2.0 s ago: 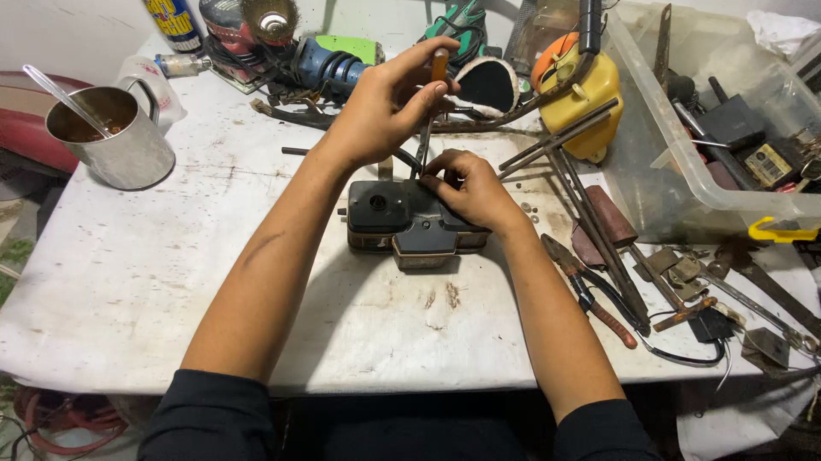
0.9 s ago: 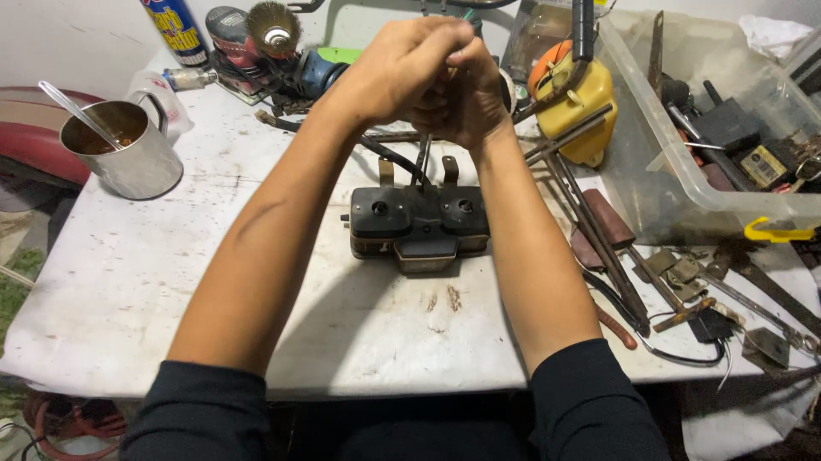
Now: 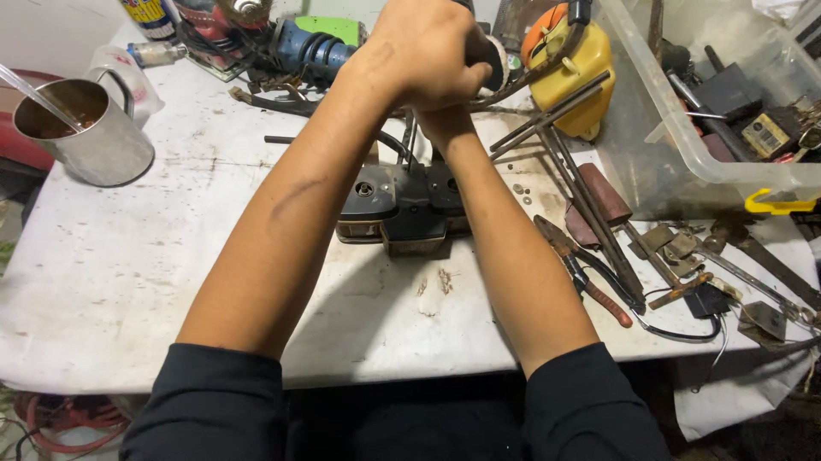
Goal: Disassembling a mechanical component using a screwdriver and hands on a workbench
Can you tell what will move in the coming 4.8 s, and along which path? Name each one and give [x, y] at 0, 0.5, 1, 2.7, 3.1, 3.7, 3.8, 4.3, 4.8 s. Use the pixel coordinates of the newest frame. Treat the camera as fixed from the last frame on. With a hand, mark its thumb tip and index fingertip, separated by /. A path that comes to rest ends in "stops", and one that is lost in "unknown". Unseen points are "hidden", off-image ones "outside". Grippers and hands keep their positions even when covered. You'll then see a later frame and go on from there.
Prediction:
left hand: [484, 67]/[448, 57] [482, 32]/[461, 43] [449, 31]/[475, 37] unknown
right hand: [439, 99]/[438, 106] [407, 69]/[408, 62] [393, 64]/[401, 40] [422, 71]/[424, 60] [414, 64]/[413, 51] [442, 10]/[435, 60] [437, 10]/[437, 59] [415, 13]/[406, 45] [410, 9]/[435, 50]

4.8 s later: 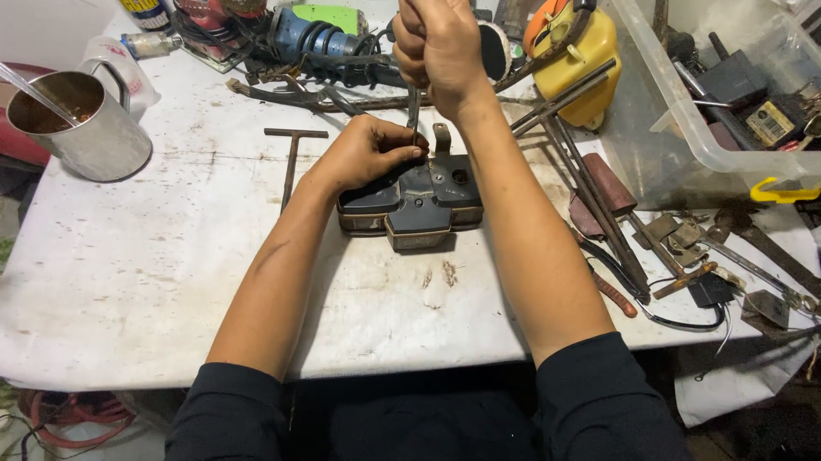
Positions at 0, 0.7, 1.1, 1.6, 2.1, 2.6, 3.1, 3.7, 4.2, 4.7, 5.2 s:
right hand: outside/[432, 32] outside/[431, 31] outside/[433, 34] outside/[425, 35] outside/[419, 26] outside/[413, 32] outside/[419, 45] outside/[406, 43] outside/[422, 40] outside/[414, 47] [377, 14]/[405, 52]

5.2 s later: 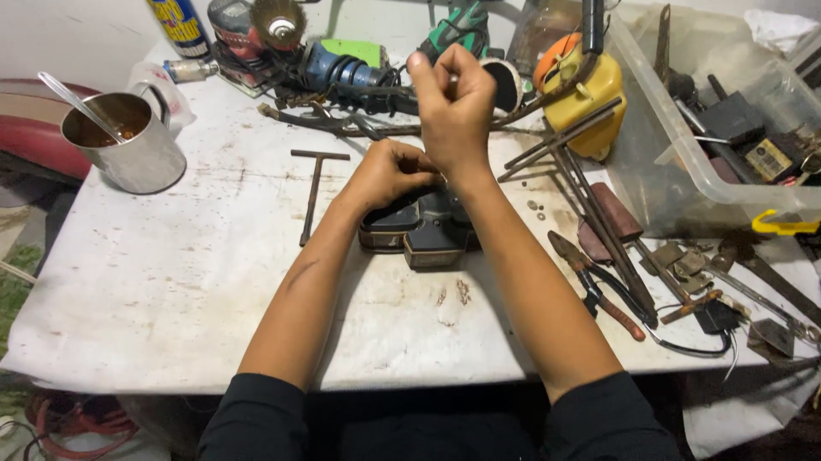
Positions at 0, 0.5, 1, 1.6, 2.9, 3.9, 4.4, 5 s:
right hand: [413, 56]/[436, 89] [420, 34]/[431, 69] [444, 18]/[447, 67] [426, 30]/[430, 71] [416, 37]/[429, 78] [444, 40]/[445, 71] [422, 96]/[419, 91] [423, 33]/[446, 84]

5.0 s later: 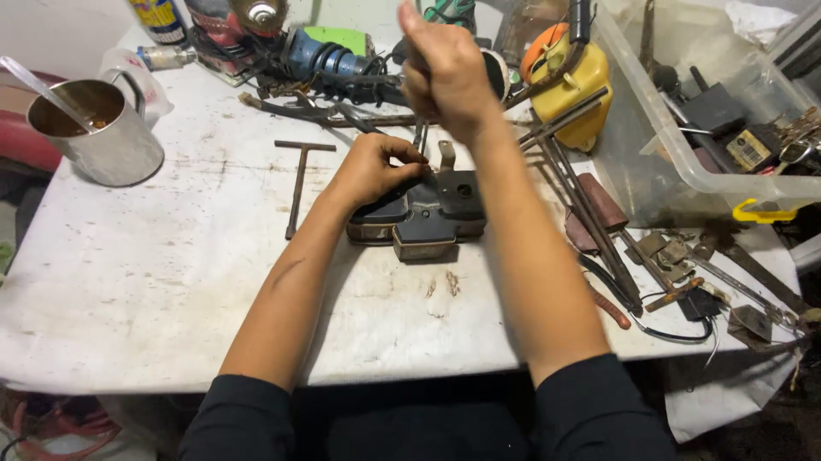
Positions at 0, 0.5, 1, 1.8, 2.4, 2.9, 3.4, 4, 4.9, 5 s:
orange-handled screwdriver: [430, 105] [428, 111] [428, 113] [445, 104] [434, 98] [438, 105] [439, 100] [438, 104] [445, 98] [444, 89]
right hand: [409, 14]/[433, 69] [428, 28]/[434, 90] [427, 39]/[420, 89] [447, 17]/[463, 71] [423, 5]/[427, 53] [403, 43]/[428, 56] [435, 20]/[432, 45] [417, 41]/[418, 56] outside/[468, 59] outside/[467, 56]

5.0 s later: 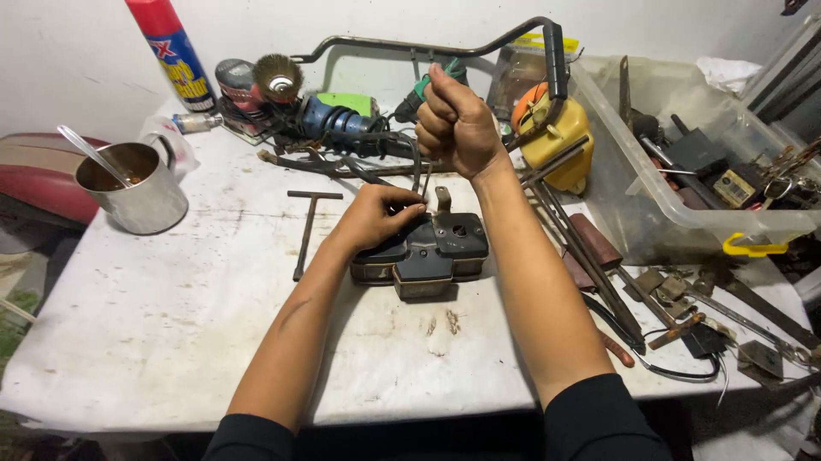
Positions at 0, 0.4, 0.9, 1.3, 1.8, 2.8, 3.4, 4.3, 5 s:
orange-handled screwdriver: [435, 143] [431, 154] [430, 160] [433, 152] [433, 151] [416, 160] [427, 153] [423, 154] [434, 161]
right hand: [434, 67]/[453, 116] [416, 94]/[420, 124] [421, 90]/[420, 122] [415, 86]/[411, 116] [436, 76]/[430, 112] [389, 109]/[423, 126] [400, 99]/[428, 112] [381, 106]/[393, 110] [416, 103]/[454, 119]

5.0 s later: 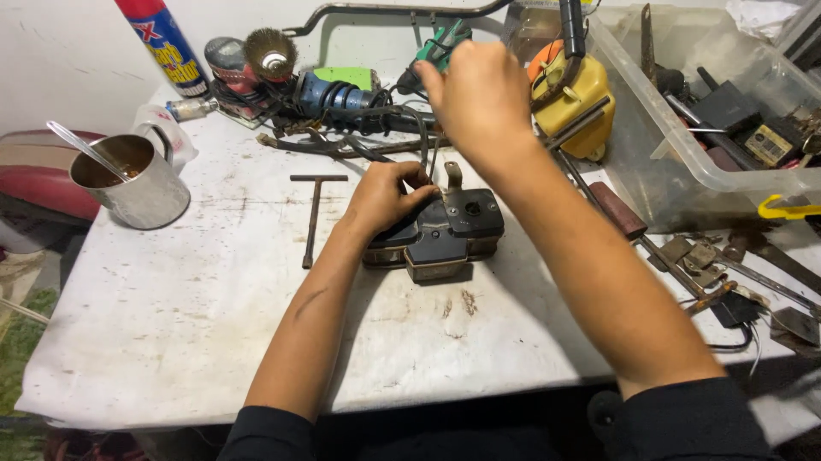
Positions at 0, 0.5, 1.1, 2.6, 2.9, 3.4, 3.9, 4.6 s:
left hand: [436, 189]/[425, 190] [436, 189]/[424, 191] [437, 184]/[439, 179] [438, 189]/[428, 190] [438, 190]/[424, 191] [436, 185]/[439, 176] [437, 187]/[433, 187] [437, 181]/[443, 170]
right hand: [418, 67]/[460, 82] [425, 93]/[472, 91] [418, 134]/[458, 126] [423, 123]/[461, 121] [438, 139]/[443, 115] [433, 132]/[441, 122] [427, 130]/[457, 119] [435, 134]/[435, 122]

